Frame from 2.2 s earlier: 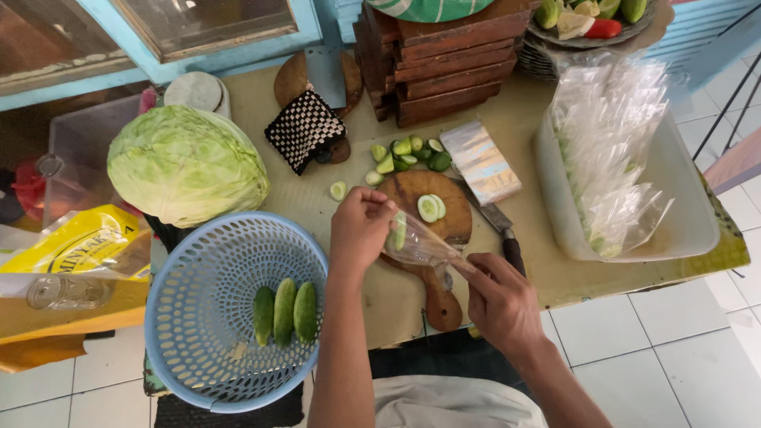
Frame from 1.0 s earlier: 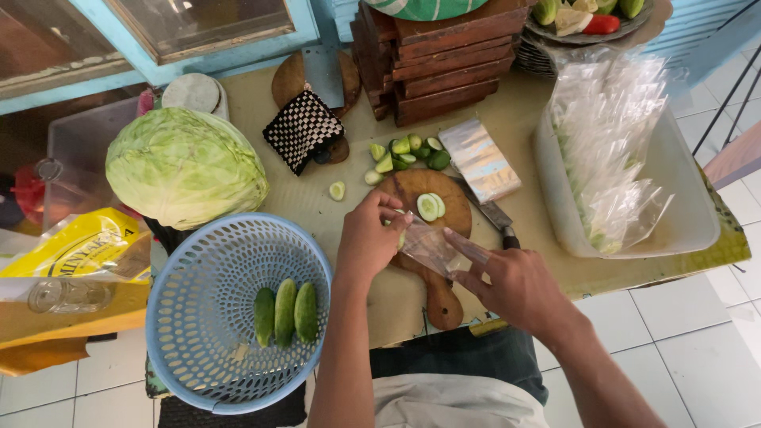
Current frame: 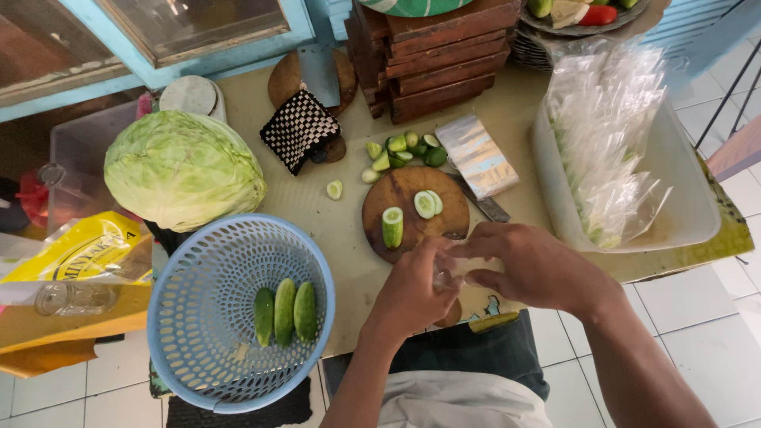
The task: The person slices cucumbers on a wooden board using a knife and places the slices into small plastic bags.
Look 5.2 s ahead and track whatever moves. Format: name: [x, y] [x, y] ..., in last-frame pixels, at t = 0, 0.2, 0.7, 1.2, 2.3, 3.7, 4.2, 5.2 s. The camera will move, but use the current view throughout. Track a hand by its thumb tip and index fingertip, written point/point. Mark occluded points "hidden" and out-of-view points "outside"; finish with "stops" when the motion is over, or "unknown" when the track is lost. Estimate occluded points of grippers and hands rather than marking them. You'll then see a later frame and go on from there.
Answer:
small clear plastic bag: [446, 271] [434, 267] [412, 256] [414, 252] [410, 253] [413, 239] [420, 227] [439, 238]
cucumber slices: [428, 203] [428, 203] [426, 202] [428, 200] [411, 253] [418, 259] [412, 253] [414, 240]
left hand: [462, 280]/[450, 243] [454, 282]/[434, 248] [436, 275]/[420, 247] [433, 275]/[416, 235] [432, 262]/[428, 240] [431, 268]/[421, 254] [422, 263]/[414, 247] [404, 249]/[403, 250]
right hand: [466, 282]/[440, 252] [451, 255]/[437, 239] [425, 211]/[440, 195] [428, 202]/[437, 191] [415, 246]/[419, 238] [423, 237]/[419, 226] [428, 246]/[432, 210] [429, 249]/[435, 243]

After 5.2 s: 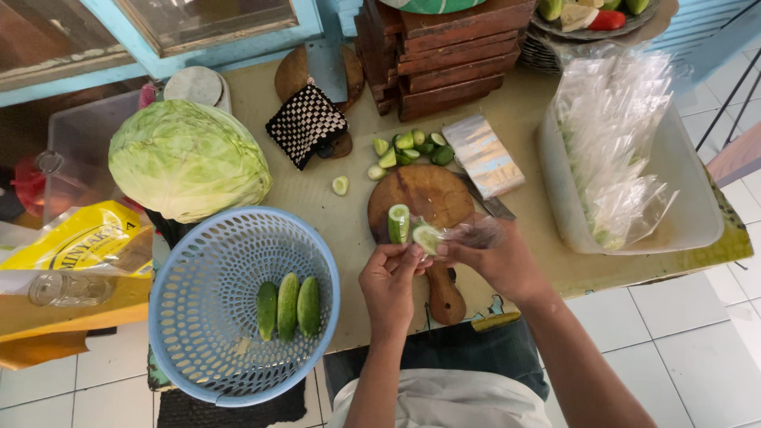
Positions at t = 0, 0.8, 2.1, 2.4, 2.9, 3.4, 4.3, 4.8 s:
small clear plastic bag: [452, 238] [451, 228] [447, 224] [472, 233] [533, 234] [703, 180] [652, 146] [653, 145]
cucumber slices: [427, 239] [445, 256] [449, 250] [469, 250] [534, 266] [680, 192] [639, 167] [638, 161]
left hand: [416, 248]/[414, 249] [429, 254]/[433, 248] [433, 252]/[434, 243] [461, 251]/[452, 226] [556, 207]/[550, 201] outside/[751, 139] [669, 128]/[660, 118] [675, 135]/[673, 111]
right hand: [443, 248]/[448, 243] [456, 226]/[454, 221] [466, 244]/[472, 208] [482, 246]/[476, 245] [537, 260]/[527, 259] [698, 237]/[696, 214] [680, 154]/[636, 169] [672, 147]/[630, 162]

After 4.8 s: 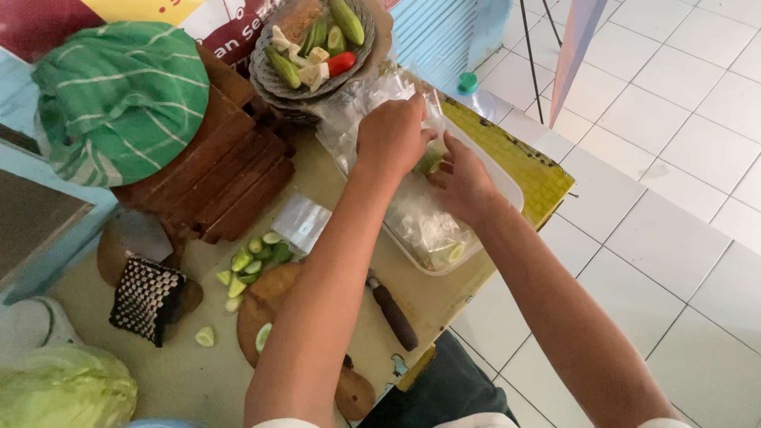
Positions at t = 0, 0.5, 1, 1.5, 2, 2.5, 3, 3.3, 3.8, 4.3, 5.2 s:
small clear plastic bag: [433, 143] [428, 143] [412, 151] hidden hidden hidden hidden hidden hidden hidden hidden
cucumber slices: [433, 160] [430, 164] [419, 175] hidden hidden hidden hidden hidden hidden hidden hidden
cut cucumber piece: [263, 339] [263, 339] [263, 339] [273, 343] [283, 335] [294, 332] [292, 330] [293, 326] [292, 320] stops
dark-handled kitchen knife: [386, 304] [386, 304] [386, 304] [386, 304] [362, 294] [363, 320] [307, 339] [303, 334] [300, 334] [303, 337] [308, 336]
left hand: [435, 133]/[419, 117] [418, 126]/[406, 112] [396, 162]/[370, 139] [256, 344]/[245, 338] [288, 359]/[261, 354] [290, 354]/[269, 342] [290, 353]/[269, 342] [291, 347]/[272, 338] [291, 343]/[272, 333] [292, 339]/[273, 329] [293, 336]/[276, 326]
right hand: [450, 134]/[441, 151] [448, 139]/[446, 148] [431, 207]/[447, 170] [361, 329]/[362, 284] [385, 330]/[377, 300] [381, 360]/[373, 324] [337, 372]/[317, 335] [340, 374]/[316, 339] [342, 376]/[317, 343] [346, 378]/[318, 344] [349, 377]/[319, 342]

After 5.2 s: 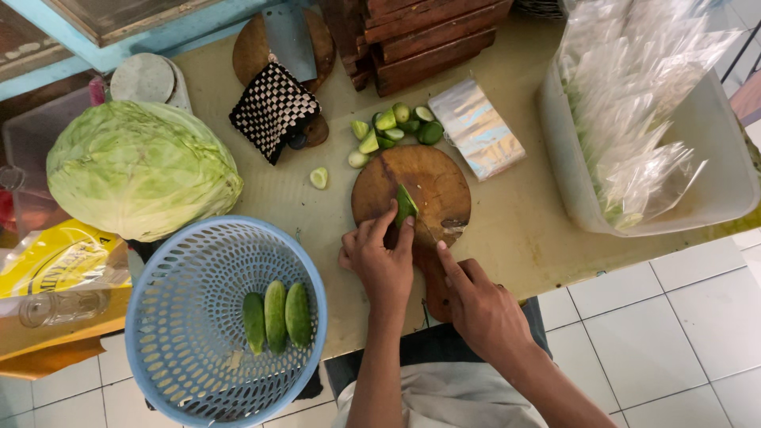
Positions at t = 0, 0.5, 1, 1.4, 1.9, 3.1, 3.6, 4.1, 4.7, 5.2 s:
dark-handled kitchen knife: [429, 231] [429, 231] [426, 228] [423, 225] [401, 191] [427, 229] stops
right hand: [449, 289]/[441, 242] [448, 289]/[440, 242] [447, 286]/[437, 239] [448, 290]/[435, 235] [430, 256]/[417, 204] [453, 284]/[442, 243] [453, 285]/[440, 243] stops

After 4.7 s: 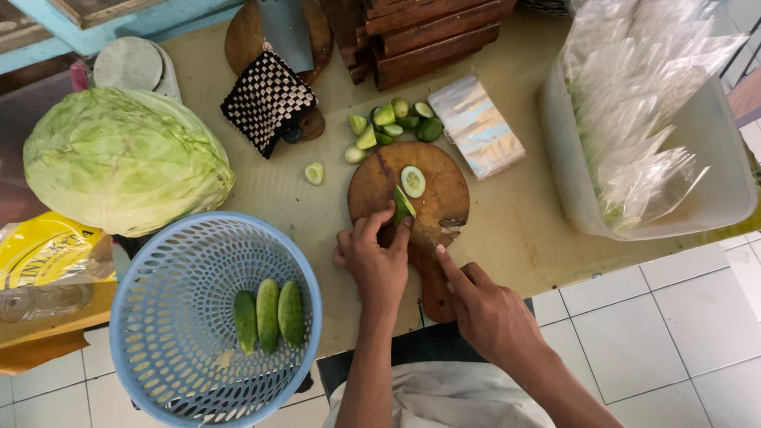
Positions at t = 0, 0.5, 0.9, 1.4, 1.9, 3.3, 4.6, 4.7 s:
dark-handled kitchen knife: [428, 234] [427, 233] [421, 229] [402, 212] [390, 198] [497, 217] [546, 268] [546, 268]
left hand: [409, 224]/[395, 214] [410, 224]/[398, 216] [407, 225]/[395, 215] [405, 225]/[393, 212] [406, 225]/[393, 212] [406, 228]/[388, 216] [426, 202]/[415, 166] [424, 201]/[417, 164]
right hand: [456, 292]/[441, 245] [456, 294]/[438, 241] [456, 299]/[433, 236] [444, 293]/[424, 228] [432, 273]/[419, 216] [527, 272]/[513, 230] [490, 228]/[494, 203] [491, 229]/[495, 202]

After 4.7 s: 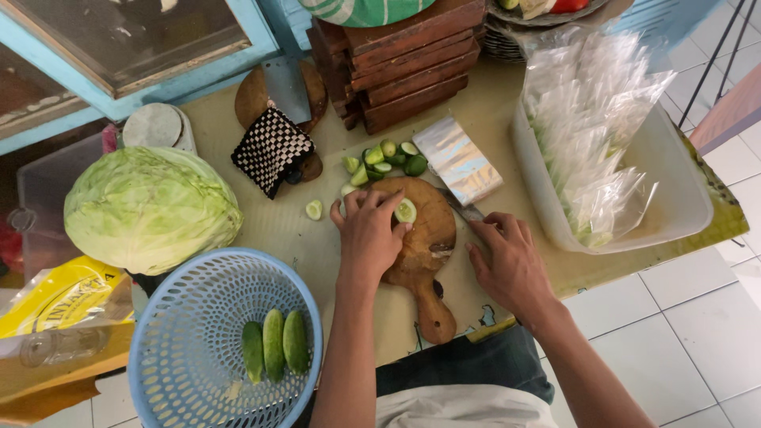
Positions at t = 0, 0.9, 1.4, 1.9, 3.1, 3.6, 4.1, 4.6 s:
small clear plastic bag: hidden [458, 153] [458, 153] [457, 152] [414, 115] [403, 257] [404, 273] [409, 276]
left hand: [410, 227]/[401, 195] [452, 151]/[446, 149] [434, 150]/[436, 147] [442, 143]/[442, 120] [405, 115]/[397, 110] [393, 237]/[384, 238] [411, 289]/[400, 291] [408, 295]/[408, 285]
right hand: [470, 248]/[472, 224] [474, 201]/[478, 177] [472, 203]/[471, 179] [470, 203]/[469, 178] [470, 207]/[471, 181] [430, 271]/[426, 253] [410, 294]/[403, 274] [412, 289]/[408, 276]

